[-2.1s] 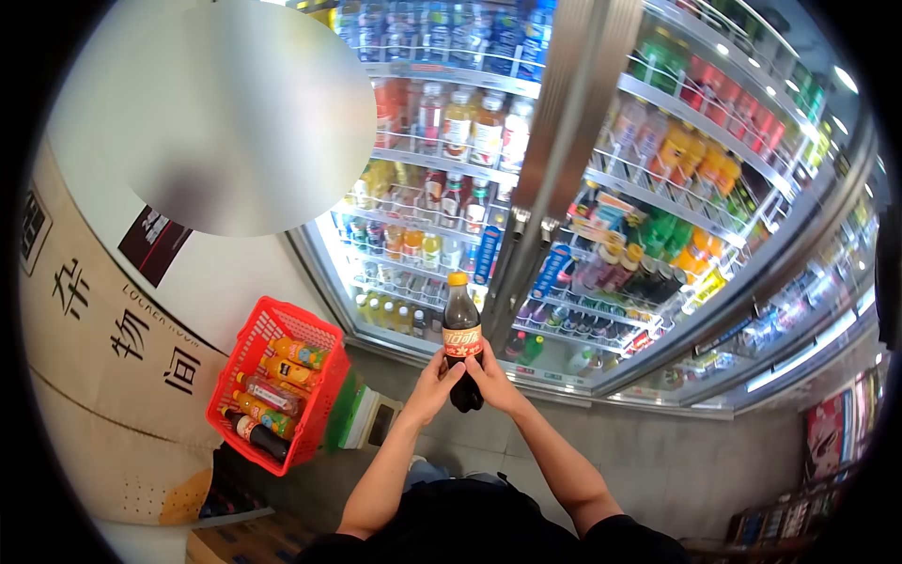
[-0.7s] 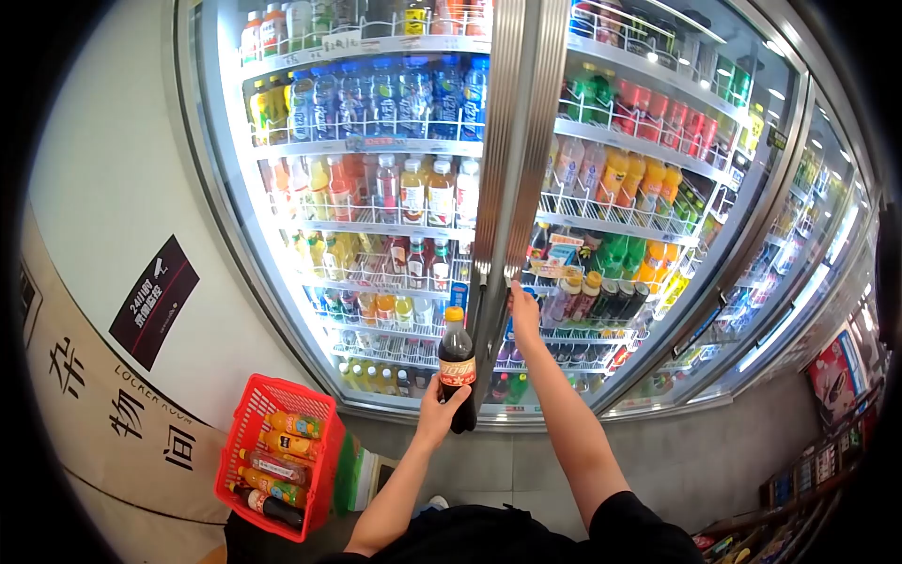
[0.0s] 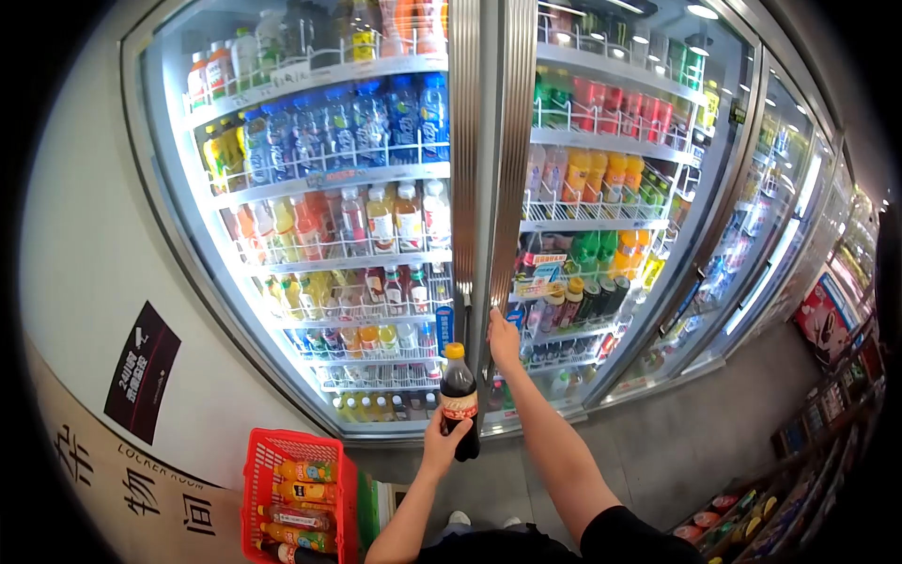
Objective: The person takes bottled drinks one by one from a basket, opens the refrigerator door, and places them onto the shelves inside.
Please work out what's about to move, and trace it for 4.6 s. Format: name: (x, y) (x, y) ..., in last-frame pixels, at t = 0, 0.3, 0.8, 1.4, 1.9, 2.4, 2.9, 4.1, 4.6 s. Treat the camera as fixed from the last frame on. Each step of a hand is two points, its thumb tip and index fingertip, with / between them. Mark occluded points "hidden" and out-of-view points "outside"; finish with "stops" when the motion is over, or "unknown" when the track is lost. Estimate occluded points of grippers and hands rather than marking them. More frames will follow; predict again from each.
cola bottle with yellow cap: (459, 402) (472, 389) (492, 440) (554, 504) (596, 469) (596, 380) (608, 374) (617, 355) (601, 335)
glass refrigerator door: (599, 226) (602, 254) (623, 279) (664, 355) (760, 339) stops
left hand: (470, 420)/(457, 401) (481, 406)/(471, 389) (508, 470)/(493, 448) (570, 538)/(560, 514) (611, 506)/(600, 477) (610, 409)/(600, 383) (614, 390)/(609, 371) (619, 355)/(616, 347) (604, 336)/(599, 325)
right hand: (494, 310)/(489, 332) (507, 343)/(505, 366) (524, 402)/(540, 417) (616, 485)/(663, 474) (642, 479)/(653, 459) (619, 404)/(614, 379) (626, 390)/(625, 368) (627, 376)/(638, 350) (607, 351)/(622, 327)

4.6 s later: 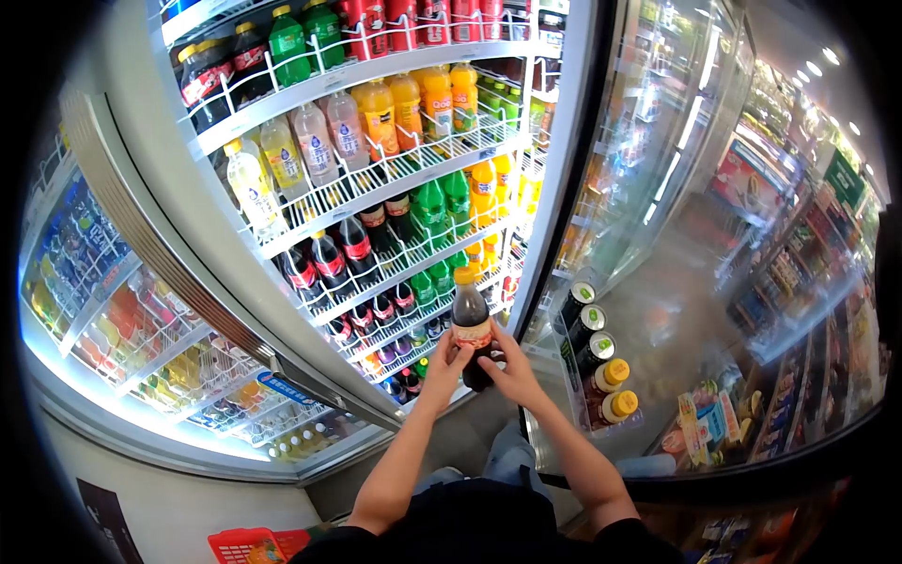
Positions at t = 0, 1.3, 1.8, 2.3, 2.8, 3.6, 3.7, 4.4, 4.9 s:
cola bottle with yellow cap: (472, 330) (385, 235) (382, 232) (372, 235) (372, 235) (372, 235) (372, 235) (372, 235) hidden
left hand: (469, 346)/(461, 325) (392, 247)/(373, 234) (384, 247)/(382, 238) (399, 279)/(402, 273) (423, 357)/(423, 348) (336, 526)/(334, 517) (313, 546)/(311, 537) outside outside
right hand: (481, 361)/(493, 321) (397, 252)/(402, 224) (393, 246)/(398, 216) (413, 262)/(422, 231) (439, 340)/(437, 328) (359, 454)/(363, 468) (331, 486)/(338, 497) (277, 561)/outside outside

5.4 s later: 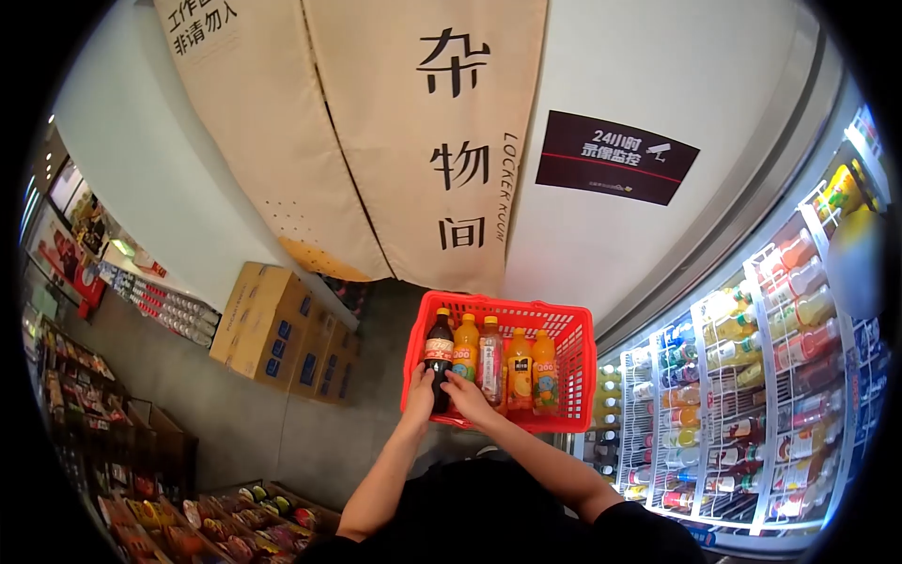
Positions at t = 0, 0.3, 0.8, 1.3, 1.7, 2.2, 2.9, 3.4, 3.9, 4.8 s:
cola bottle with yellow cap: (440, 358) (439, 356) (445, 359) (452, 364) (457, 350) (495, 371) (555, 544) outside outside (610, 560)
left hand: (430, 370)/(424, 362) (437, 374)/(429, 363) (451, 382)/(433, 361) (454, 375)/(448, 366) (445, 369)/(446, 350) (465, 398)/(477, 364) outside/(550, 552) outside outside outside
right hand: (444, 384)/(446, 372) (448, 380)/(449, 370) (455, 375)/(461, 367) (464, 373)/(469, 365) (455, 361)/(456, 359) (472, 392)/(491, 377) outside/(553, 557) outside outside outside

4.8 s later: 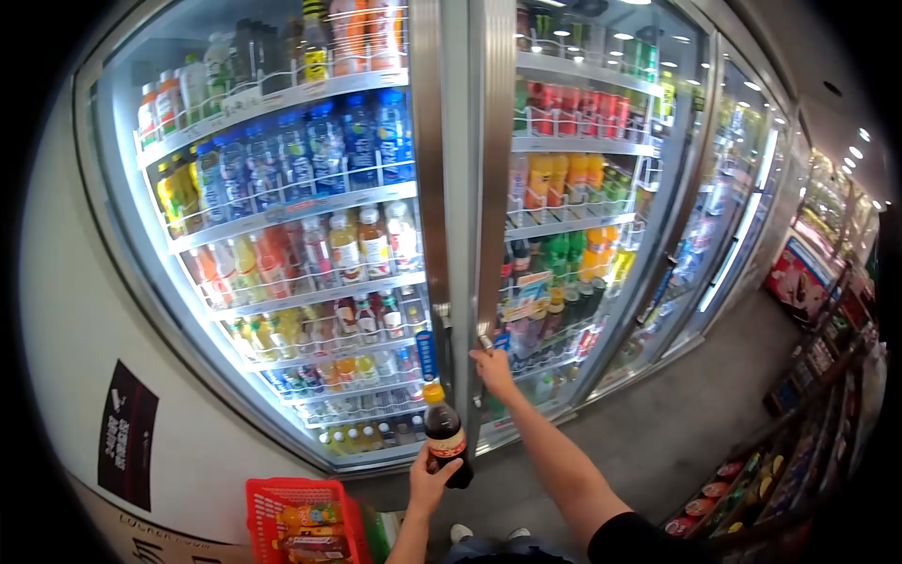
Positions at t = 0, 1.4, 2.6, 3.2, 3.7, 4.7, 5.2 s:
cola bottle with yellow cap: (445, 437) (650, 543) (592, 366) (575, 336) (572, 283) (545, 256) (543, 257)
glass refrigerator door: (571, 247) (745, 391) (719, 262) stops
left hand: (459, 461)/(441, 438) (640, 558)/(632, 530) (594, 382)/(586, 369) (575, 352)/(568, 341) (579, 301)/(568, 284) (552, 270)/(539, 253) (545, 271)/(536, 255)
right hand: (472, 352)/(477, 366) (692, 482)/(733, 471) (602, 378)/(597, 361) (585, 351)/(584, 335) (582, 298)/(585, 283) (555, 267)/(558, 253) (552, 269)/(555, 252)

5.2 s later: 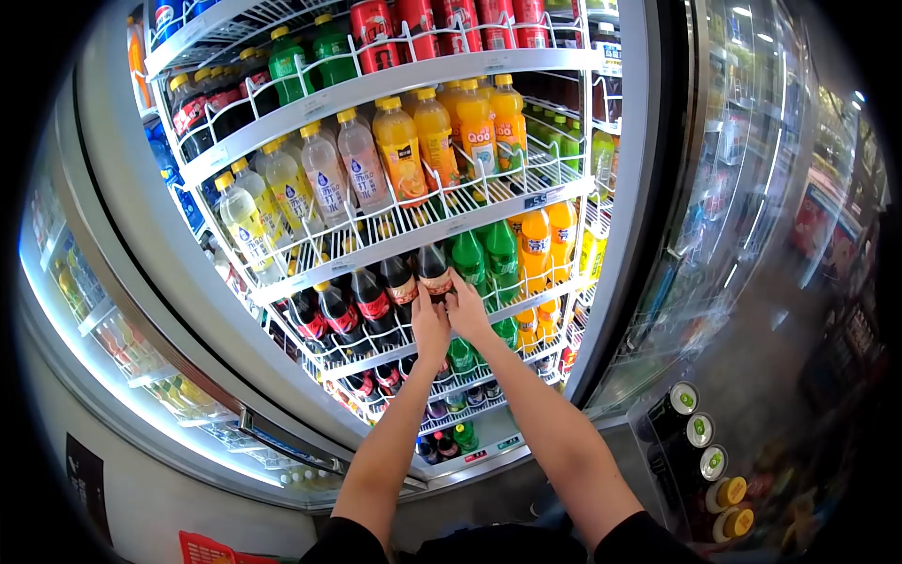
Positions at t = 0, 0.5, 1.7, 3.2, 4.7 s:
cola bottle with yellow cap: (435, 279) (428, 278) (386, 300) stops
left hand: (439, 304)/(419, 280) (455, 324)/(425, 300) (285, 545)/(281, 519) unknown
right hand: (451, 297)/(454, 268) (446, 317)/(454, 287) (316, 520)/(296, 509) outside outside

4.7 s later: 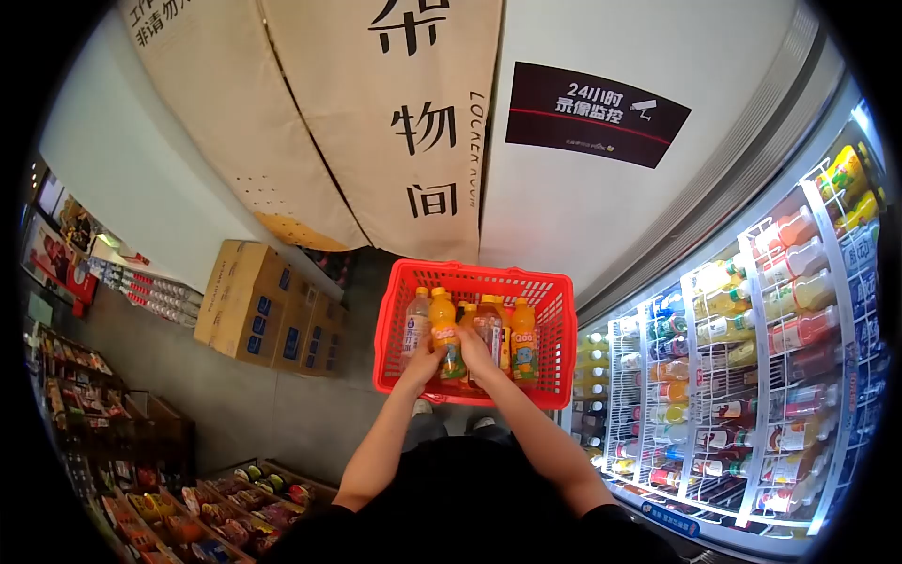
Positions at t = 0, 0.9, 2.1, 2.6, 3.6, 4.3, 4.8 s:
Qoo orange juice bottle: (445, 333) (454, 326) (573, 508) (606, 554) (630, 539) outside outside
left hand: (445, 346)/(440, 332) (441, 337)/(439, 316) (536, 558)/(571, 532) outside outside/(637, 557) outside outside
right hand: (460, 329)/(452, 329) (449, 331)/(450, 324) (556, 553)/(579, 535) outside outside outside outside

